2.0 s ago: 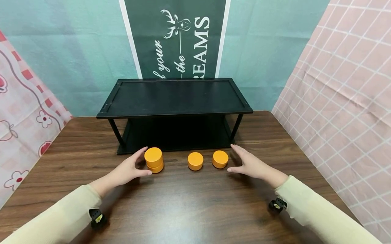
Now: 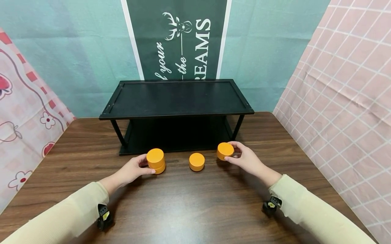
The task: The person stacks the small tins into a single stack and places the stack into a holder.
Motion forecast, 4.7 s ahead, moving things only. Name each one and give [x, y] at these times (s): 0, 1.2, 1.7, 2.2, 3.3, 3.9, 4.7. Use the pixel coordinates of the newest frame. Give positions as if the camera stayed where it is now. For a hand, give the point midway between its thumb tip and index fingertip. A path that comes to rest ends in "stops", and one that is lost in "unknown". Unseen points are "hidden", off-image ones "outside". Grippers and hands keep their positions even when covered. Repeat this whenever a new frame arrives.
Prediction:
small round orange tin: [225, 151] [227, 140] [222, 141] [214, 141] [200, 141] [189, 142] [177, 144]
right hand: [231, 152] [233, 140] [227, 141] [219, 141] [205, 141] [194, 142] [181, 145]

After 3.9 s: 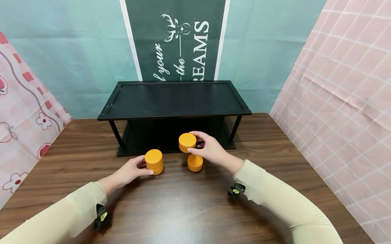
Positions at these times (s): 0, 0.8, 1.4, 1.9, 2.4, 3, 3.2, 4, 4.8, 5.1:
small round orange tin: [188, 142] [175, 145] [163, 147] [154, 150] stops
small round orange tin: [195, 163] [195, 163] [195, 163] [195, 163] [195, 163] [195, 163] [195, 163] [193, 154] [193, 144] [192, 141]
right hand: [193, 142] [179, 145] [167, 148] [157, 150] [162, 150] [191, 153] [196, 156] [199, 156] [199, 145] [199, 141]

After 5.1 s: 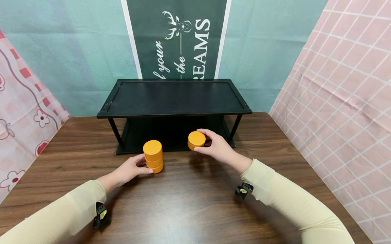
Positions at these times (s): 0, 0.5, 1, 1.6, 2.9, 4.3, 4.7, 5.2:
small round orange tin: [156, 169] [156, 169] [156, 169] [156, 169] [156, 169] [156, 169] [161, 168] [168, 166]
small round orange tin: [155, 162] [155, 162] [155, 162] [155, 162] [155, 162] [155, 162] [160, 161] [168, 159]
small round orange tin: [153, 150] [153, 150] [153, 150] [153, 150] [153, 150] [154, 154] [159, 153] [167, 151]
small round orange tin: [196, 140] [196, 135] [188, 136] [176, 137] [155, 140] [154, 141] [159, 140] [170, 139]
left hand: [155, 163] [155, 164] [155, 163] [155, 163] [156, 163] [156, 164] [160, 163] [169, 161]
right hand: [199, 140] [199, 135] [190, 135] [178, 136] [157, 139] [161, 165] [164, 163] [172, 162]

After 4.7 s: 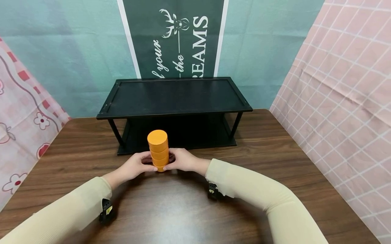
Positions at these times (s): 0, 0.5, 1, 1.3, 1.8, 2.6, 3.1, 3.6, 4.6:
small round orange tin: [161, 167] [169, 166] [176, 164] [181, 164] [184, 159] [186, 145] [186, 130] [185, 119] [185, 104]
small round orange tin: [161, 161] [168, 159] [176, 158] [181, 157] [184, 152] [186, 136] [186, 120] [185, 108] [185, 93]
small round orange tin: [159, 152] [168, 151] [176, 150] [181, 149] [184, 143] [186, 125] [186, 108] [183, 93] [185, 79]
small round orange tin: [158, 140] [167, 139] [176, 137] [182, 136] [185, 129] [186, 109] [187, 89] [182, 73] [185, 62]
left hand: [161, 162] [169, 161] [177, 160] [181, 158] [184, 154] [186, 139] [186, 123] [186, 112] [186, 97]
right hand: [165, 163] [173, 162] [181, 160] [185, 160] [189, 155] [191, 140] [192, 124] [192, 111] [191, 97]

